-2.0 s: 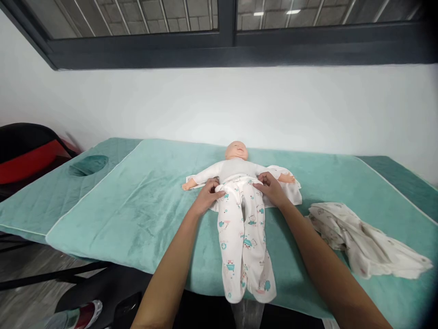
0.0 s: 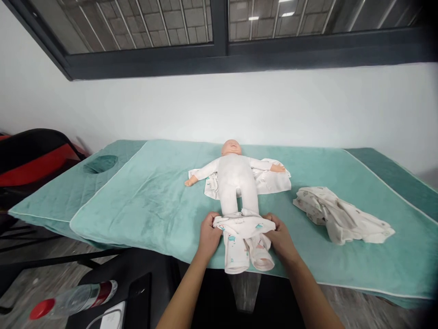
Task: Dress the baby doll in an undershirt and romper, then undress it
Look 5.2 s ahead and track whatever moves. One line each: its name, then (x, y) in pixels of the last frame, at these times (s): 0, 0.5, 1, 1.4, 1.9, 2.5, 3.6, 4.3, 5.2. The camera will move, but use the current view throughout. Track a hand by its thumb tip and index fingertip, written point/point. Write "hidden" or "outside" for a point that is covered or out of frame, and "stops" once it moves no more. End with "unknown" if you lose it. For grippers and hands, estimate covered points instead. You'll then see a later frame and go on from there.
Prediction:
baby doll: (236, 178) (236, 178) (236, 178) (236, 178) (236, 178) (233, 180) (181, 164) (176, 163) (176, 163)
white baby pants with teal print: (245, 238) (246, 248) (245, 271) outside (213, 192) (205, 206) (205, 206) (201, 208) hidden
white baby undershirt: (268, 178) (268, 178) (268, 178) (268, 178) (268, 178) (268, 178) (268, 178) (238, 182) hidden
left hand: (222, 225)/(221, 222) (237, 267)/(231, 234) (237, 253)/(235, 235) (211, 303)/(215, 291) (198, 236)/(191, 168) (200, 205)/(195, 194) (170, 168)/(177, 174) (180, 190)/(189, 177) unknown
right hand: (259, 229)/(268, 231) (256, 261)/(256, 250) unknown

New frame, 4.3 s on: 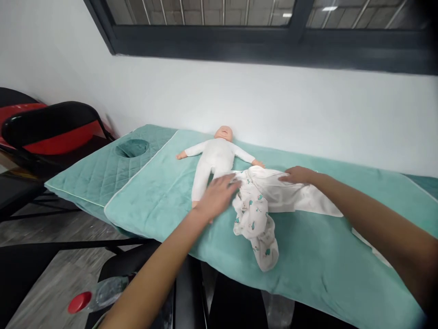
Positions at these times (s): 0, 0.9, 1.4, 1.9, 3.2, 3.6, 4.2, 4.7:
white baby pants with teal print: (255, 219) hidden hidden (157, 294) stops
cream long-sleeved baby top: outside outside (435, 261) outside outside outside (297, 247) (297, 254)
cream patterned baby pants: (393, 243) (393, 243) (393, 243) (393, 243) (381, 241) outside (437, 275) (437, 275)
right hand: (278, 178)/(283, 179) (338, 295)/(323, 261) (434, 267)/(434, 244) outside unknown

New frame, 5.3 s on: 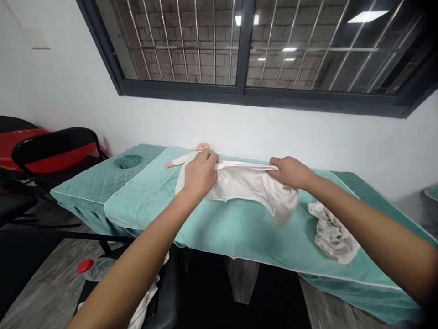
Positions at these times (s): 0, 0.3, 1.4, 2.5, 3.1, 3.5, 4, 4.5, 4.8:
cream long-sleeved baby top: (243, 183) (252, 191) (249, 191) (249, 183) (250, 190) (249, 188) stops
left hand: (210, 167)/(218, 163) (212, 173)/(217, 169) (229, 173)/(225, 171) (244, 194)/(244, 195) (226, 177)/(222, 179) (219, 169)/(216, 171) (239, 178)/(240, 179) (238, 178)/(239, 169) (235, 180)/(240, 176)
right hand: (269, 171)/(272, 172) (290, 181)/(282, 182) (270, 177)/(271, 177) (255, 195)/(256, 198) (276, 181)/(280, 187) (284, 176)/(285, 179) (252, 182)/(251, 178) (251, 180)/(257, 169) (251, 180)/(254, 173)

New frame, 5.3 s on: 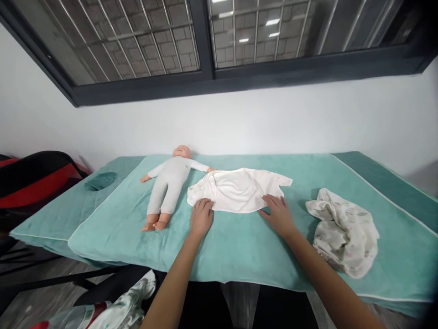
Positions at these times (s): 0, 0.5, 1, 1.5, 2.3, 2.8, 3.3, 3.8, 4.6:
left hand: (209, 210)/(215, 203) (206, 212)/(211, 211) (202, 211)/(208, 210) (202, 211)/(208, 209) (196, 201)/(195, 199) (191, 193)/(189, 187) (199, 198)/(204, 193) (202, 197)/(205, 190) (225, 178)/(222, 170)
right hand: (261, 208)/(261, 198) (281, 207)/(276, 207) (285, 211)/(276, 211) (245, 184)/(246, 179) (211, 192)/(213, 186) (209, 192)/(211, 183) (224, 183)/(228, 177) (217, 185)/(221, 175) (233, 178)/(236, 170)

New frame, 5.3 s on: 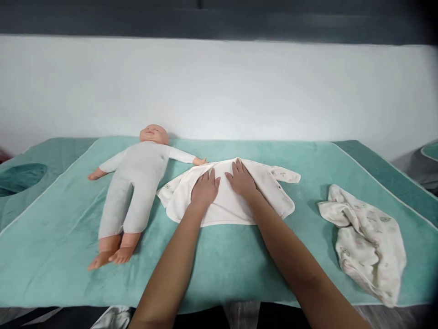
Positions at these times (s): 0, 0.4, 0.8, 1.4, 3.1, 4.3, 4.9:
baby doll: (138, 173) (138, 173) (138, 173) (138, 173) (130, 179) (239, 197) (239, 197)
cream long-sleeved baby top: (228, 193) (230, 192) (232, 196) (232, 195) (204, 203) (205, 201) (190, 201)
left hand: (219, 179)/(214, 170) (222, 217)/(224, 201) (211, 230)/(216, 223) (215, 228)/(212, 231) (109, 187)/(131, 188) (198, 186)/(195, 180) (172, 169)/(171, 178)
right hand: (227, 173)/(234, 163) (229, 197)/(235, 181) (243, 236)/(240, 220) (249, 226)/(245, 227) (134, 141)/(134, 145) (225, 166)/(228, 153) (187, 189)/(194, 180)

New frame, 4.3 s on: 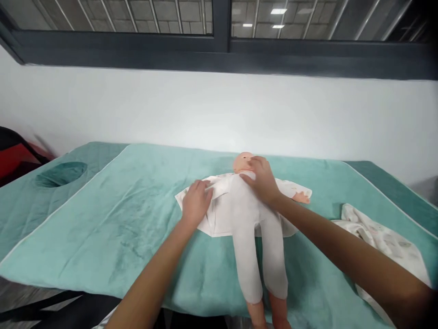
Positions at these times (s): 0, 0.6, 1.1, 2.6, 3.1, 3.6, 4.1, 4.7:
baby doll: (253, 206) (254, 205) (255, 206) (248, 203) (242, 204) (237, 198) (232, 197) (241, 197)
cream long-sleeved baby top: (220, 207) (207, 205) (211, 206) (222, 193) (246, 209) (271, 208) (260, 206) (269, 205)
left hand: (216, 192)/(213, 186) (195, 175)/(193, 182) (220, 196)/(221, 197) (232, 163)/(228, 165) (271, 195)/(268, 191) (270, 184)/(279, 169) (258, 174)/(266, 175) (273, 180)/(275, 176)
right hand: (241, 176)/(244, 164) (205, 194)/(210, 186) (218, 191)/(217, 185) (264, 193)/(262, 191) (258, 195)/(251, 189) (255, 199)/(247, 190) (276, 188)/(281, 192) (284, 191)/(273, 174)

